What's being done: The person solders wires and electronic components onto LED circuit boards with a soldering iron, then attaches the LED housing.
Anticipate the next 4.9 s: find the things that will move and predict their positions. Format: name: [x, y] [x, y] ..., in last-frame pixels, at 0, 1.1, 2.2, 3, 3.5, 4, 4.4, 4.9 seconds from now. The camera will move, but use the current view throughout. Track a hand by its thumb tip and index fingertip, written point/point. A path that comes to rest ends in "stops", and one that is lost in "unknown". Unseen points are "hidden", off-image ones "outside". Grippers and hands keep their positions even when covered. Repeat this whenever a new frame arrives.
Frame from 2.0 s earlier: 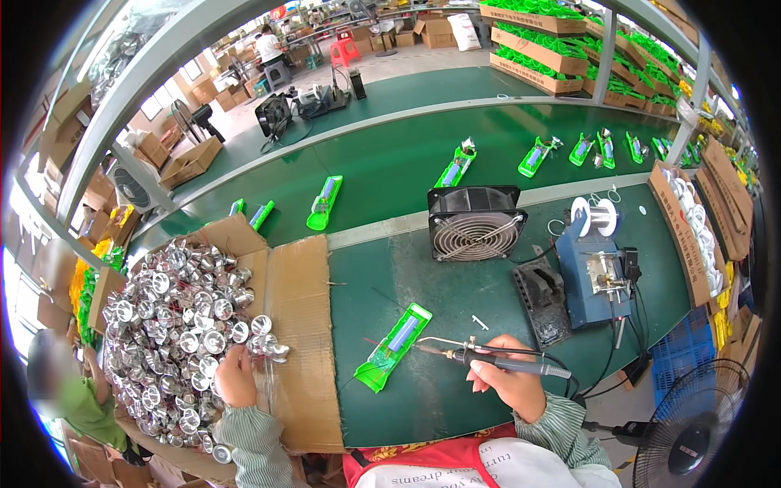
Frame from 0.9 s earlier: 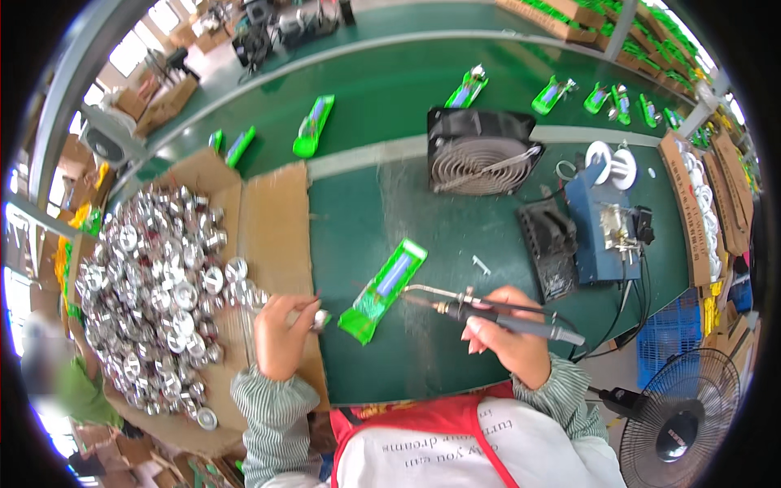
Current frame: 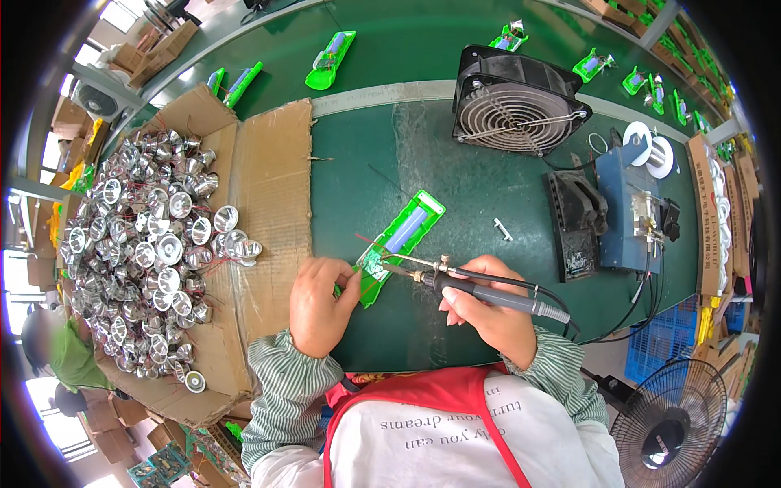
soldering iron with solder feeder: [478, 290] [486, 287] [488, 292] [475, 291] [507, 280] [543, 280] [550, 276] [535, 282]
green lamp housing with battery and circuit board: [395, 248] [395, 248] [395, 248] [395, 248] [395, 248] [394, 253] [367, 259] [379, 263]
silver LED reflector cup with wires: hidden hidden hidden hidden hidden [337, 311] [438, 240] [453, 275]
left hand: [354, 276]/[348, 278] [356, 275]/[348, 278] [353, 275]/[351, 270] [359, 284]/[357, 279] [352, 279]/[350, 276] [370, 245]/[417, 249] [343, 264]/[341, 257] [373, 276]/[369, 264]
right hand: [453, 293]/[454, 278] [455, 287]/[458, 274] [459, 297]/[464, 282] [446, 298]/[451, 288] [479, 282]/[483, 272] [519, 277]/[522, 267] [527, 272]/[530, 262] [512, 283]/[514, 269]

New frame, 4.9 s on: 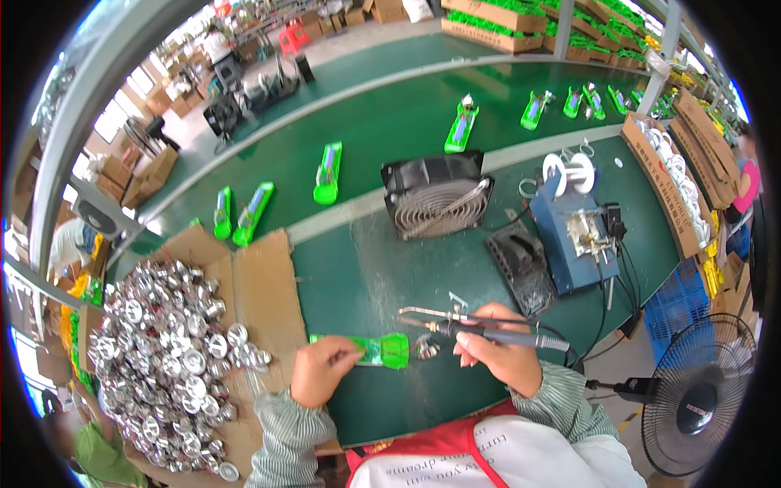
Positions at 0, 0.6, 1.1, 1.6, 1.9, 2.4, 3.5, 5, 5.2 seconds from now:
soldering iron with solder feeder: [486, 333] [473, 350] [457, 353] [453, 354] [465, 348] [480, 340] [462, 352] [479, 338] [482, 333]
right hand: [465, 340]/[466, 328] [454, 355]/[456, 343] [432, 360]/[436, 352] [428, 362]/[433, 353] [441, 356]/[444, 345] [460, 345]/[462, 333] [438, 359]/[440, 349] [453, 346]/[457, 339] [458, 340]/[462, 332]

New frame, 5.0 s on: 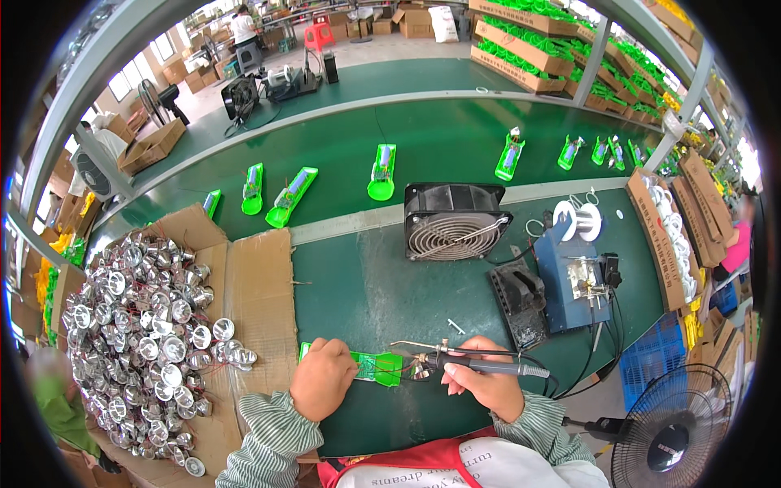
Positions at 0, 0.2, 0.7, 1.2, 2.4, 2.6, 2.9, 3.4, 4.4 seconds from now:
soldering iron with solder feeder: [476, 364] [480, 359] [483, 364] [488, 351] [502, 330] [505, 335] [506, 345] [497, 363] [480, 372]
green lamp housing with battery and circuit board: [353, 365] [348, 362] [343, 372] [352, 361] [470, 159] stops
green lamp housing with battery and circuit board: [383, 171] [383, 171] [383, 171] [383, 171] [408, 150] [397, 164] [361, 240] [365, 353] [365, 353]
left hand: [354, 372]/[352, 368] [354, 367]/[352, 365] [351, 370]/[350, 363] [323, 371]/[324, 345] [423, 178]/[418, 147] [407, 195]/[402, 156] [363, 279]/[371, 228] [292, 382]/[277, 356] [230, 350]/[231, 346]
right hand: [451, 368]/[454, 362] [456, 363]/[459, 356] [463, 367]/[466, 358] [476, 355]/[480, 348] [487, 330]/[491, 327] [488, 337]/[492, 332] [491, 349]/[494, 342] [485, 366]/[488, 354] [462, 377]/[466, 365]

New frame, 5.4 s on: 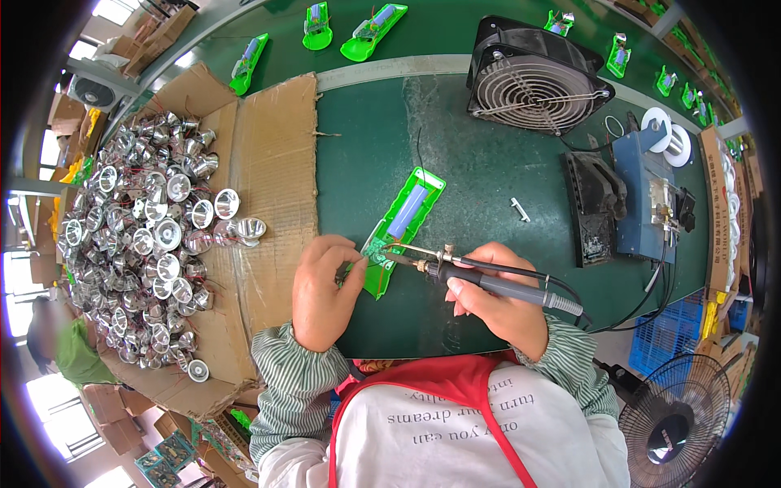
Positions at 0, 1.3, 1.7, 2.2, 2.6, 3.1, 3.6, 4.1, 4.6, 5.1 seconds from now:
soldering iron with solder feeder: [486, 282] [497, 294] [493, 292] [487, 285] [486, 283] [515, 291] [543, 271] [559, 244] [564, 250] [559, 271]
green lamp housing with battery and circuit board: [399, 231] [399, 231] [399, 231] [399, 231] [399, 231] [399, 231] [379, 106] [536, 15] stops
green lamp housing with battery and circuit board: [373, 32] [373, 32] [373, 32] [373, 32] [373, 32] [373, 32] [373, 32] [373, 32] [413, 65] [394, 226]
silver LED reflector cup with wires: hidden hidden hidden hidden hidden [342, 283] [349, 187] [501, 49] hidden hidden
left hand: [360, 262]/[356, 259] [354, 269]/[354, 260] [357, 274]/[360, 262] [365, 269]/[364, 265] [368, 266]/[363, 266] [365, 273]/[360, 265] [367, 158]/[349, 126] [492, 33]/[486, 11] [406, 99]/[409, 52] [323, 257]/[307, 232]
right hand: [457, 286]/[461, 275] [468, 299]/[474, 286] [463, 295]/[468, 283] [459, 290]/[463, 277] [459, 290]/[464, 278] [485, 295]/[491, 283] [515, 269]/[519, 261] [537, 240]/[540, 235] [541, 246]/[544, 237] [537, 269]/[543, 256]

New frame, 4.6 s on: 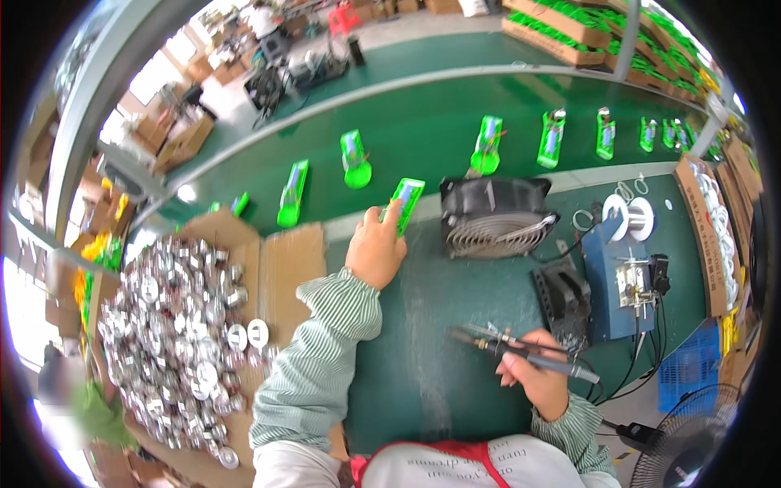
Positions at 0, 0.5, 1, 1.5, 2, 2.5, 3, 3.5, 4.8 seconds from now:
soldering iron with solder feeder: [532, 357] [525, 377] [515, 386] [511, 382] [510, 383] [500, 390] [465, 387] stops
green lamp housing with battery and circuit board: [400, 211] [396, 351] stops
silver LED reflector cup with wires: [280, 353] [280, 353] [280, 353] [264, 354] [265, 371] [307, 413] stops
left hand: [398, 244]/[395, 201] [339, 378]/[325, 360] [257, 344]/[258, 348] [243, 347]/[246, 346] [242, 360]/[244, 357] [292, 376]/[293, 375] [370, 388]/[367, 386] [369, 389]/[364, 388] [369, 383]/[367, 381]
right hand: [511, 358]/[514, 350] [506, 378]/[512, 367] [496, 389]/[502, 376] [493, 385]/[498, 373] [490, 386]/[495, 374] [477, 394]/[480, 384] [440, 392]/[446, 385] stops

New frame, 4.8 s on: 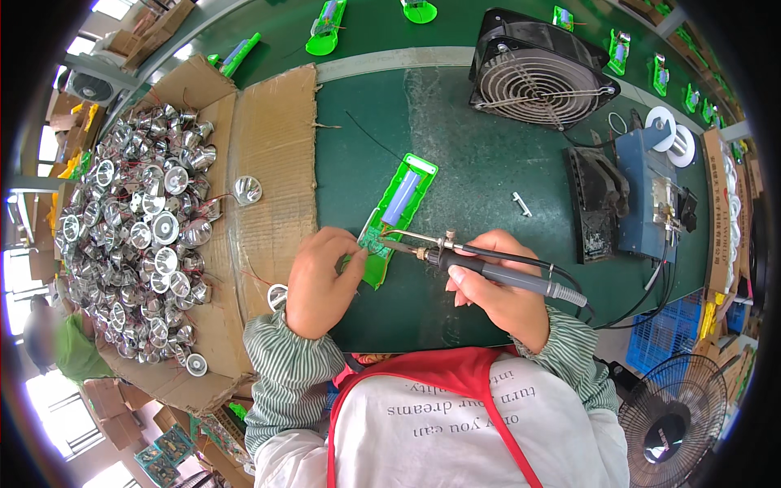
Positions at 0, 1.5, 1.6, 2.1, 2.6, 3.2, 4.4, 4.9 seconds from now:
soldering iron with solder feeder: [488, 270] [543, 262] [545, 257] [550, 242] [560, 239] [579, 254] [558, 275] [543, 268]
green lamp housing with battery and circuit board: [395, 218] [375, 156] [381, 99] [509, 11] [538, 6] stops
green lamp housing with battery and circuit board: [419, 7] [419, 7] [419, 7] [419, 7] [426, 12] [387, 148] [376, 214] [376, 214]
silver LED reflector cup with wires: [278, 296] hidden [336, 200] [441, 95] [498, 49] hidden hidden hidden
left hand: [360, 257]/[357, 254] [357, 224]/[333, 192] [358, 164]/[338, 137] [484, 24]/[476, 21] [448, 35]/[442, 23] [387, 211]/[397, 191] [305, 240]/[302, 222] [277, 246]/[251, 226]
right hand: [455, 273]/[461, 264] [514, 260]/[516, 250] [516, 254]/[522, 246] [527, 240]/[531, 232] [537, 233]/[544, 227] [558, 247]/[565, 237] [523, 265]/[533, 254] [513, 263]/[520, 255]

